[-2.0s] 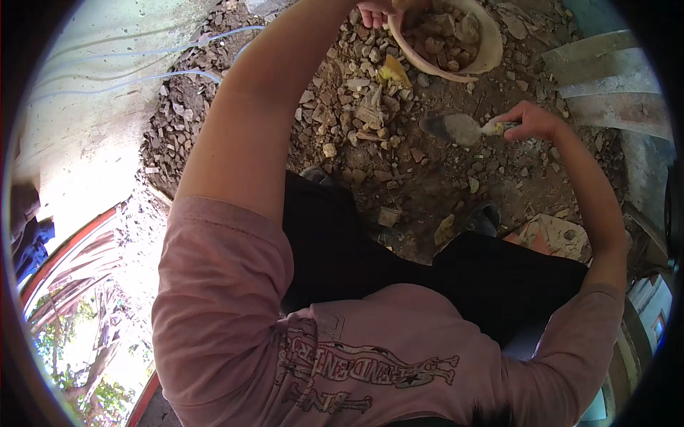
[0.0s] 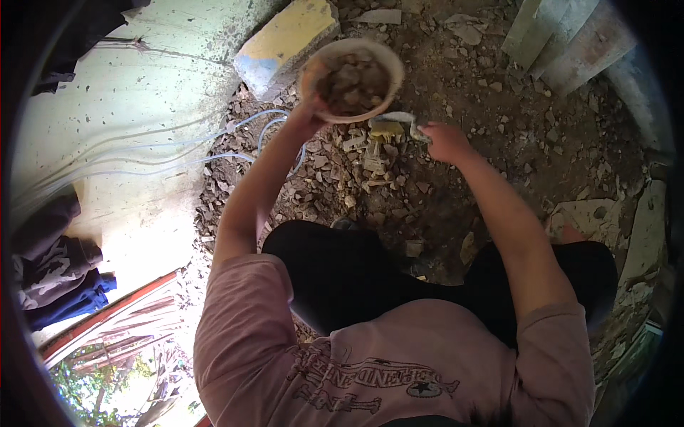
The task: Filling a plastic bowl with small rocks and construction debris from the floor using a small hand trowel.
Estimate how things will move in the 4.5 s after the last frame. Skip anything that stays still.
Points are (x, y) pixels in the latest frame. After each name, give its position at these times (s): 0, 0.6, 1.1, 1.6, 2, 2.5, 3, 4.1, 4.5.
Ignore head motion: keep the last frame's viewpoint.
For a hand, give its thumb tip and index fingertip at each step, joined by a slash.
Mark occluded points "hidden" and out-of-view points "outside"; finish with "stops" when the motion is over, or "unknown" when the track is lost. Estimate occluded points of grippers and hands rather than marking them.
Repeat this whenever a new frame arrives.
cracked plastic bowl: (352, 80) (296, 134) (302, 157) (292, 154) stops
small hand trowel: (397, 118) (388, 126) (378, 111) (461, 64) (429, 113) (417, 84) (436, 56) (365, 100) (365, 120)
crumpled yellowish wrapper: (386, 128) (378, 121) (404, 103) (414, 108) (414, 108) (427, 64) (435, 66) stops
thin pale strip: hidden (351, 138) (351, 138) (351, 138) (351, 138) (351, 138) (398, 89) (413, 87) (413, 87)
left hand: (328, 96)/(330, 96) (285, 170)/(291, 165) (298, 196)/(303, 196) (291, 203)/(298, 206) (352, 175)/(329, 151) (378, 228)/(370, 213) (368, 245)/(368, 238) (367, 252)/(364, 243) (370, 256)/(367, 250)
right hand: (435, 146)/(423, 129) (420, 153)/(413, 140) (418, 133)/(401, 122) (476, 82)/(471, 76) (468, 118)/(450, 111) (448, 101)/(428, 93) (468, 63)/(451, 58) (382, 115)/(379, 102) (377, 140)/(378, 124)

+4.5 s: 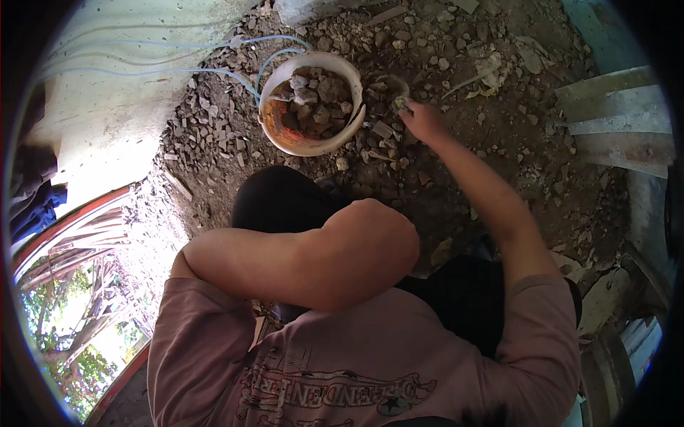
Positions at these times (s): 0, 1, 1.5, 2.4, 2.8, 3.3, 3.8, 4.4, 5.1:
small hand trowel: (394, 89) (340, 66) (434, 36) (400, 85) (388, 91) (392, 82) (381, 47) (431, 49) (408, 60)
left hand: (380, 257)/(377, 248) (379, 176)/(365, 164) (302, 137)/(299, 133) (284, 86)/(274, 94) (287, 86)/(279, 93) (277, 74)/(272, 86) (263, 79)/(261, 82) (265, 88)/(265, 91) (279, 75)/(269, 78)
right hand: (399, 115)/(405, 99) (377, 95)/(364, 73) (434, 63)/(440, 52) (418, 100)/(419, 95) (399, 99)/(401, 97) (412, 89)/(410, 87) (418, 62)/(413, 49) (448, 63)/(451, 52) (441, 74)/(422, 62)

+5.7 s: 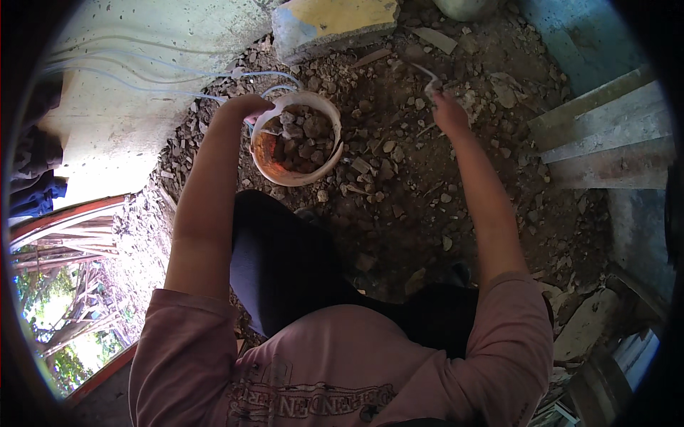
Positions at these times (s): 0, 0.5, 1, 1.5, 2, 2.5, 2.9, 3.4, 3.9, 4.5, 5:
small hand trowel: (426, 75) (473, 70) (421, 80) (392, 107) (390, 130) (358, 120) (358, 124) (370, 111) (323, 79) (409, 142) (394, 144)
left hand: (274, 108)/(265, 110) (270, 109)/(263, 112) (273, 107)/(265, 109) (270, 107)/(262, 109) (266, 111)/(259, 112) (262, 109)/(257, 111) (269, 109)/(262, 111) (268, 109)/(263, 110) (256, 104)/(251, 106) (263, 105)/(257, 107) (269, 105)/(261, 106)
right hand: (435, 107)/(435, 91) (469, 93)/(476, 83) (430, 115)/(435, 98) (409, 126)/(407, 112) (409, 138)/(407, 139) (362, 134)/(363, 131) (362, 141)/(361, 135) (389, 126)/(386, 119) (358, 108)/(358, 86) (437, 135)/(439, 134) (418, 143)/(419, 143)

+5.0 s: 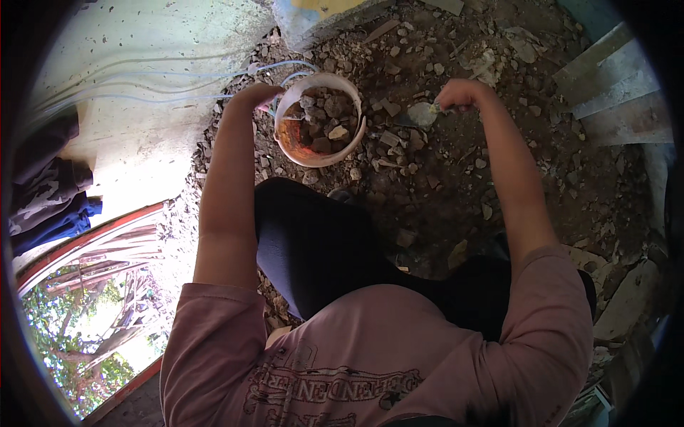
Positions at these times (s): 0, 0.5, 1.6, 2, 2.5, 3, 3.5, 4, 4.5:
small hand trowel: (421, 113) (388, 99) (383, 88) (365, 52) (456, 104) (402, 100) (384, 120) (394, 101) (345, 62)
left hand: (288, 91)/(281, 93) (287, 92)/(280, 98) (282, 112)/(278, 108) (296, 119)/(294, 111) (288, 118)/(288, 119) (293, 111)/(291, 114) (283, 118)/(284, 120) (281, 119)/(282, 119) (287, 125)/(290, 123)
right hand: (445, 109)/(446, 109) (409, 109)/(405, 104) (400, 104)/(396, 99) (400, 78)/(397, 56) (472, 96)/(473, 86) (413, 112)/(416, 107) (398, 132)/(412, 132) (413, 109)/(413, 104) (384, 79)/(385, 58)

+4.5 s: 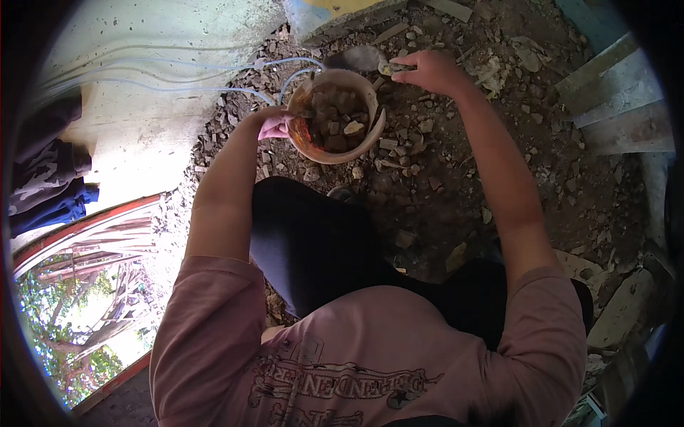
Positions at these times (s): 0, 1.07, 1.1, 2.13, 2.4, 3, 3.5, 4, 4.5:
cracked plastic bowl: (336, 116) (320, 111) (319, 111) (319, 107) (312, 114) (320, 114) (317, 117) stops
small hand trowel: (362, 60) (389, 97) (390, 98) (402, 62) (396, 96) (387, 107) (401, 86) (351, 75) (467, 48)
left hand: (297, 118)/(300, 117) (288, 94)/(279, 101) (288, 95)/(278, 102) (285, 91)/(278, 103) (281, 99)/(274, 112) stops
right hand: (400, 79)/(401, 59) (397, 111)/(398, 112) (399, 110)/(399, 112) (412, 84)/(417, 75) (403, 115)/(410, 104) (388, 126)/(396, 119) (409, 104)/(409, 101) (377, 103)/(380, 83) (451, 67)/(458, 67)

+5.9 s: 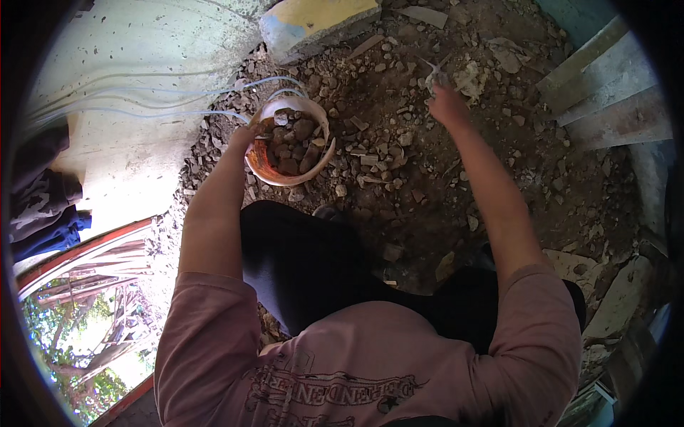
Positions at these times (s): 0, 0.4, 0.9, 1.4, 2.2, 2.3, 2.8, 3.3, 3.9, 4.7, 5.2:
cracked plastic bowl: (289, 141) (283, 140) (290, 137) (297, 137) (292, 136) (292, 137) (295, 136) (297, 132) (302, 131) (297, 136) (296, 136)
small hand trowel: (434, 70) (395, 78) (438, 65) (432, 73) (448, 66) (446, 69) (445, 69) (450, 72) (437, 75) (434, 77) (430, 57)
left hand: (258, 124)/(251, 134) (254, 126)/(245, 133) (258, 122)/(252, 134) (264, 124)/(254, 132) (261, 122)/(253, 132) (261, 122)/(254, 133) (262, 124)/(254, 133) (262, 122)/(254, 129) (274, 106)/(268, 112) (267, 117)/(263, 124) (267, 118)/(260, 126)
right hand: (433, 97)/(438, 82) (409, 112)/(408, 94) (437, 95)/(442, 82) (439, 105)/(435, 93) (450, 94)/(455, 81) (453, 93)/(457, 86) (440, 90)/(451, 84) (444, 80)/(452, 82) (443, 89)/(444, 88) (442, 80)/(441, 81) (443, 73)/(446, 72)

